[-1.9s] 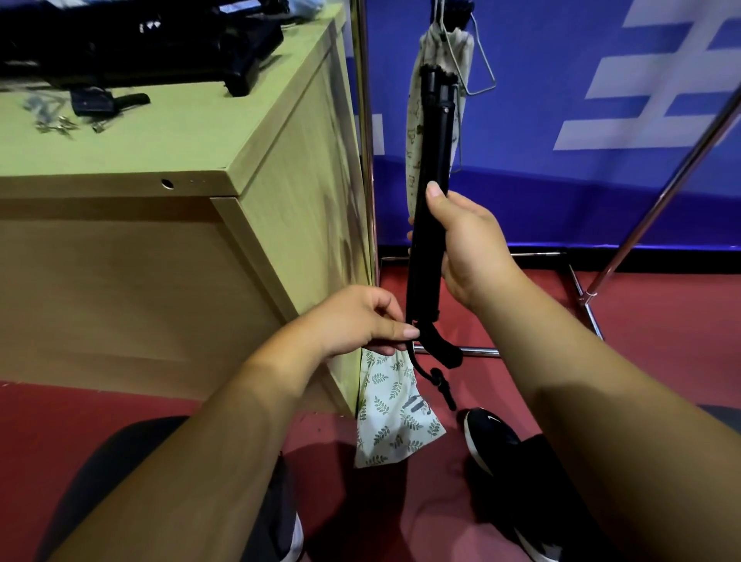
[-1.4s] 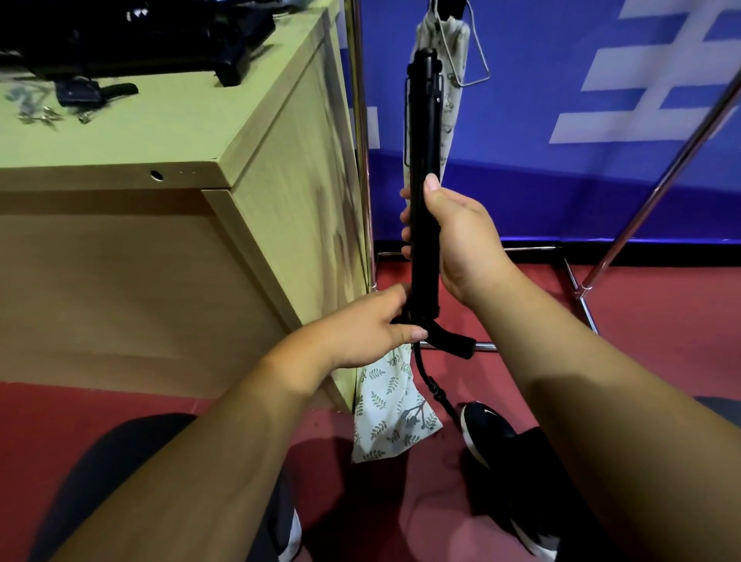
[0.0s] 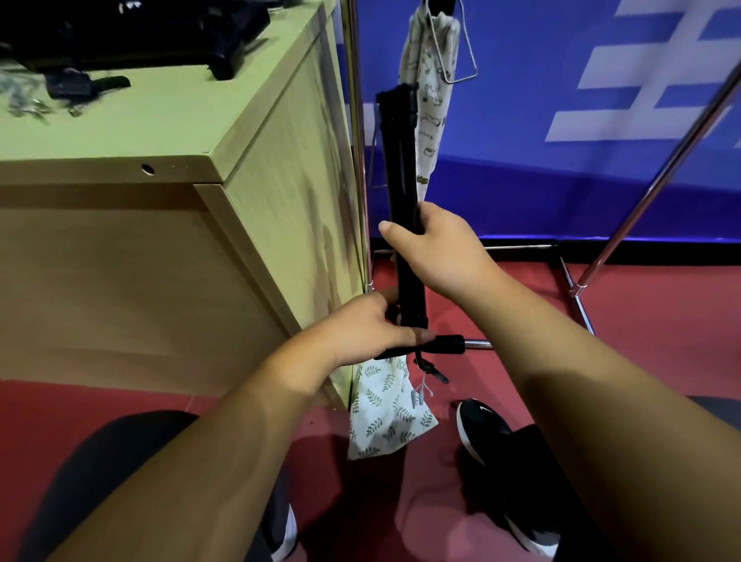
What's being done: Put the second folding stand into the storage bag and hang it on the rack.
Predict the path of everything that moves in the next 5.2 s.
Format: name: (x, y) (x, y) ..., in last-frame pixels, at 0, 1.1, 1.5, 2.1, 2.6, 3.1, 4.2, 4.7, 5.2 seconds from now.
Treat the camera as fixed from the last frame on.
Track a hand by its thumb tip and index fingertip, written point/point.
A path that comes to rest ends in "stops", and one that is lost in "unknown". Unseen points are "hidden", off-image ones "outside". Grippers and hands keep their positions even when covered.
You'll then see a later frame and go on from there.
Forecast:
black hand air pump (folding stand): (404, 214) (499, 307) (540, 349) (503, 373) (444, 338) (467, 378) (419, 351) (438, 371) (463, 387)
white leaf-print drawstring bag: (387, 408) (395, 427) (393, 402) (391, 393) (393, 390) (390, 395) (345, 386) (358, 370) (386, 369)
left hand: (434, 335)/(418, 317) (417, 386)/(404, 358) (387, 371)/(370, 353) (379, 368)/(371, 355) (379, 361)/(367, 356) (393, 364)/(404, 352) (342, 321)/(339, 326) (353, 300)/(341, 328) (364, 312)/(366, 325)
right hand: (383, 223)/(393, 232) (434, 355)/(429, 342) (471, 356)/(466, 353) (449, 362)/(453, 361) (437, 349)/(453, 358) (432, 331)/(435, 340) (368, 291)/(381, 297) (376, 309)/(391, 304) (412, 335)/(426, 338)

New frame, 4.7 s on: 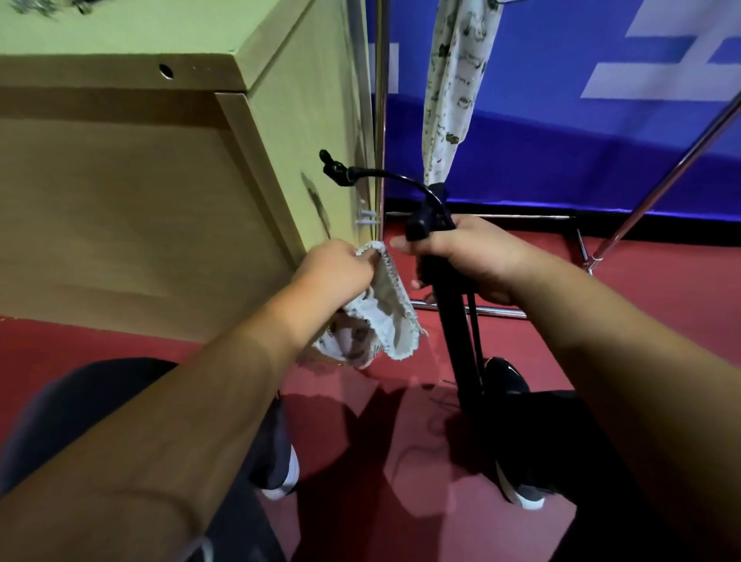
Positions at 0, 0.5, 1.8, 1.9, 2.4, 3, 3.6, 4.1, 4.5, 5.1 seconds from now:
black hand air pump (folding stand): (455, 319) (479, 336) (516, 343) (522, 349) (446, 304) (425, 290) (423, 296) (440, 342) (441, 358) (436, 262)
white leaf-print drawstring bag: (370, 319) (398, 320) (386, 304) (382, 304) (380, 301) (389, 329) (367, 323) (404, 256) (418, 262) (417, 321)
left hand: (369, 249)/(355, 276) (380, 262)/(380, 276) (401, 256)/(382, 270) (394, 257)/(382, 265) (386, 225)/(374, 239) (410, 286)/(420, 278) (405, 280)/(403, 266) (365, 247)/(380, 229) (402, 249)/(413, 250) (410, 287)/(418, 273)
right hand: (396, 253)/(411, 249) (430, 282)/(445, 286) (459, 315)/(471, 309) (459, 315)/(462, 298) (472, 326)/(462, 305) (435, 316)/(449, 293) (423, 325)/(443, 308) (414, 333)/(420, 342) (394, 322)/(409, 330) (424, 260)/(415, 283)

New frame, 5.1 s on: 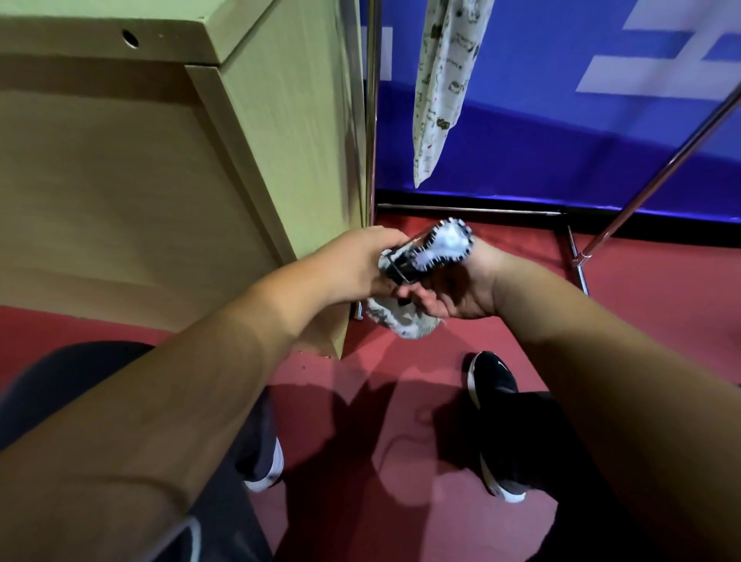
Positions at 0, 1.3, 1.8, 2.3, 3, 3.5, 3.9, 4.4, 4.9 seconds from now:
black hand air pump (folding stand): (424, 255) (402, 248) (403, 262) (391, 253) (387, 240) (393, 252) (402, 261) (392, 240) (409, 259)
white leaf-print drawstring bag: (403, 315) (402, 317) (423, 326) (409, 305) (412, 298) (426, 305) (448, 323) (418, 293) (448, 317)
left hand: (396, 280)/(405, 266) (373, 251)/(350, 264) (358, 257)/(380, 248) (361, 262)/(369, 266) (368, 215)/(385, 184) (367, 229)/(384, 187) (379, 227)/(410, 207) (364, 210)/(383, 181) (391, 199)/(377, 233)
right hand: (411, 253)/(401, 276) (421, 254)/(451, 275) (419, 260)/(454, 286) (434, 259)/(450, 285) (462, 213)/(460, 233) (464, 228)/(449, 207) (471, 185)/(461, 210) (474, 183)/(453, 221) (470, 177)/(451, 220)

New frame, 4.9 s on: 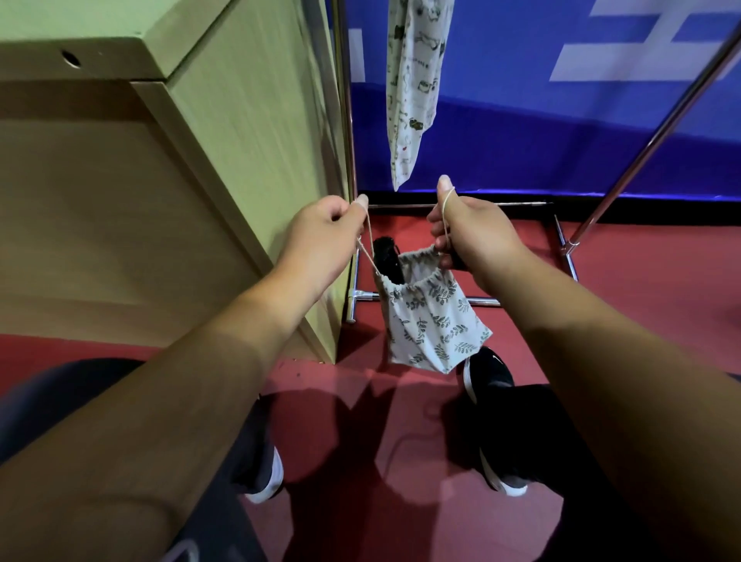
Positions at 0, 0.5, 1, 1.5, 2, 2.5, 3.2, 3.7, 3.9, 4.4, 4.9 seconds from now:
black hand air pump (folding stand): (388, 261) (384, 250) (384, 231) (387, 252) (393, 270) (388, 254) (406, 263) (401, 290) (403, 275) (407, 257) (415, 292)
white leaf-print drawstring bag: (431, 316) (409, 304) (417, 293) (414, 320) (402, 319) (419, 321) (416, 312) (413, 336) (414, 322) (411, 292) (431, 358)
left hand: (365, 202)/(354, 236) (362, 208)/(368, 203) (320, 147)/(352, 196) (383, 185)/(358, 238) (344, 140)/(344, 231) (380, 166)/(328, 220) (364, 142)/(325, 219) (398, 186)/(373, 216) (385, 186)/(384, 209) (415, 201)/(417, 197) (399, 217)/(414, 183)
right hand: (442, 175)/(428, 218) (443, 172)/(434, 216) (480, 151)/(465, 186) (469, 199)/(479, 214) (464, 160)/(455, 220) (443, 186)/(475, 227) (466, 165)/(495, 214) (425, 166)/(439, 214) (423, 172)/(424, 220) (419, 202)/(406, 208) (424, 199)/(422, 204)

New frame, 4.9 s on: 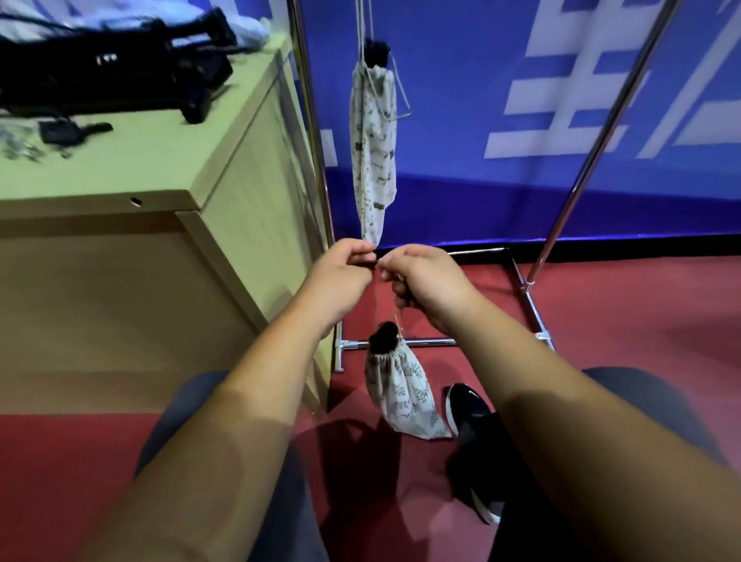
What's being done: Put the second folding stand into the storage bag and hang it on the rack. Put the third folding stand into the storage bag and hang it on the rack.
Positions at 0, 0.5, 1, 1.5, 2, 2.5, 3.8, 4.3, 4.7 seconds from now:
black hand air pump (folding stand): (384, 338) (421, 295) (449, 180) (469, 83) (432, 35) (412, 72) (415, 64) stops
white leaf-print drawstring bag: (403, 392) (429, 347) (434, 270) (453, 203) (421, 157) (413, 192) (408, 203) stops
left hand: (368, 281)/(377, 254) (411, 198)/(419, 200) (469, 3)/(462, 29) outside outside outside outside/(18, 77) outside outside
right hand: (384, 267)/(383, 271) (432, 187)/(434, 184) outside outside outside outside (125, 42)/(135, 69) outside outside

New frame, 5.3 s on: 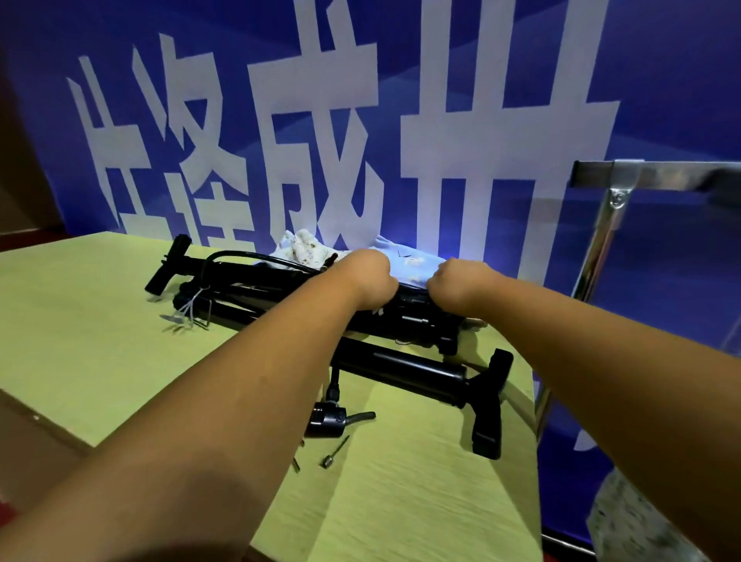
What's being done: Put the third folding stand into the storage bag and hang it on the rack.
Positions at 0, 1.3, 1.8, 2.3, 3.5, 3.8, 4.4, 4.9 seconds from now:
light blue floral drawstring bag: (408, 263) (552, 256) outside outside outside outside outside outside
small metal inflation needle: (335, 452) (335, 452) (335, 452) (335, 452) (335, 452) (340, 465) (341, 504) hidden

